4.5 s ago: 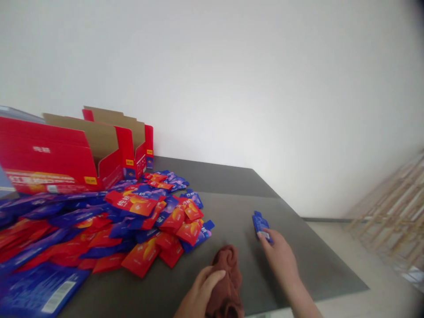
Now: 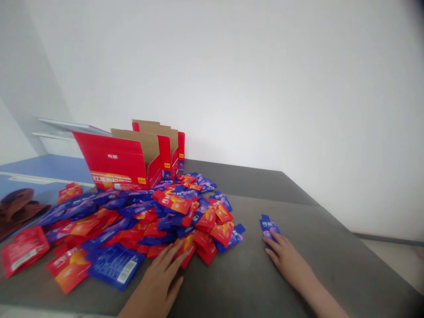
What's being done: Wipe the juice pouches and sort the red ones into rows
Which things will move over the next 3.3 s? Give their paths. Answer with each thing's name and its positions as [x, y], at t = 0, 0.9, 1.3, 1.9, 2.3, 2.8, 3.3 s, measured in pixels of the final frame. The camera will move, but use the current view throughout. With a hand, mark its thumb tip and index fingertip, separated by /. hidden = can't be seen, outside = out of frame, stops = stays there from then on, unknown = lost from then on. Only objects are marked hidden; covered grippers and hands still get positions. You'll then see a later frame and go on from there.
blue juice pouch: [270, 229] [300, 215] stops
pile of red and blue pouches: [142, 225] [165, 220] [170, 218] [180, 212] [177, 215] stops
left hand: [178, 274]/[189, 251] [203, 244]/[208, 228] [245, 233]/[243, 219] [251, 233]/[242, 214] [251, 229]/[247, 210] [151, 205]/[143, 193] [178, 214]/[177, 205]
right hand: [267, 248]/[263, 239] [233, 245]/[226, 226] [258, 226]/[253, 214] [252, 244]/[249, 224] [260, 242]/[259, 222] [196, 231]/[197, 205] [195, 220]/[191, 207]

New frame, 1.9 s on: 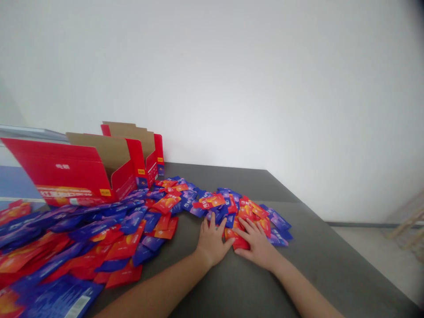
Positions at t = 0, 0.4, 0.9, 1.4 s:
left hand: [233, 239]/[225, 220] [233, 236]/[229, 216] [117, 221]/[108, 208] [152, 228]/[152, 216]
right hand: [234, 252]/[232, 229] [243, 248]/[242, 226] [171, 245]/[174, 216] [174, 232]/[170, 216]

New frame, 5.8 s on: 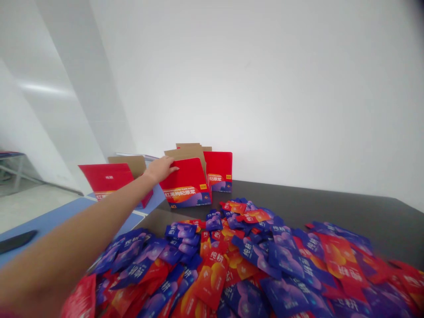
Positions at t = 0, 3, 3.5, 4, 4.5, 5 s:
open red cardboard box: [185, 179] hidden [136, 182] stops
open red cardboard box: [217, 170] [217, 170] [200, 181] [195, 180] [176, 177] [173, 179]

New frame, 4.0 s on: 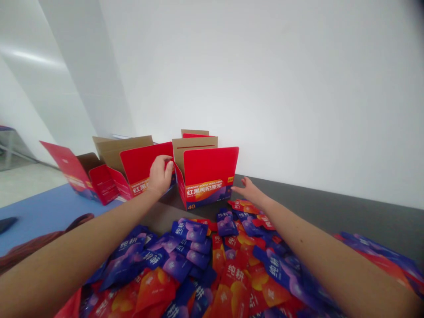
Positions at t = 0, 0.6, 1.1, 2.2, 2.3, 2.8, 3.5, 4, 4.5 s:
open red cardboard box: [205, 173] [182, 167] stops
pile of red and blue pouches: [225, 265] [225, 265] [225, 265] outside outside outside outside outside outside
left hand: [173, 163]/[173, 157] [186, 172]/[181, 166] [55, 268]/[59, 243] [203, 239]/[201, 224] [202, 235]/[201, 223] outside/[141, 315] outside/[230, 289] outside/[309, 298] outside/[331, 297]
right hand: [233, 185]/[237, 176] [264, 228]/[266, 201] outside/[304, 298] outside/[233, 305] outside/[235, 302] outside outside outside outside

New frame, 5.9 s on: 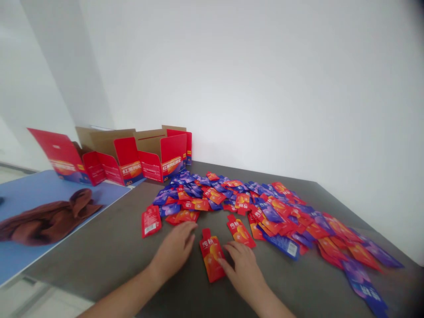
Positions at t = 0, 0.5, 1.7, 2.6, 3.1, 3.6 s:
red juice pouch: [212, 257] [213, 253] [215, 245] [207, 238] stops
red juice pouch: [184, 216] [196, 234] [198, 252] [196, 244] stops
red juice pouch: hidden [186, 233] [186, 241] [181, 244] stops
red juice pouch: hidden hidden [172, 242] [166, 248] [169, 242] [169, 241]
left hand: [192, 237]/[198, 226] [183, 261]/[188, 242] [183, 221]/[184, 210] [169, 260]/[177, 233] [173, 260]/[185, 242] [174, 264]/[187, 245]
right hand: [220, 260]/[220, 248] [212, 275]/[212, 249] [207, 274]/[209, 250] [187, 266]/[193, 247] [186, 264]/[191, 246] [192, 253]/[200, 236]

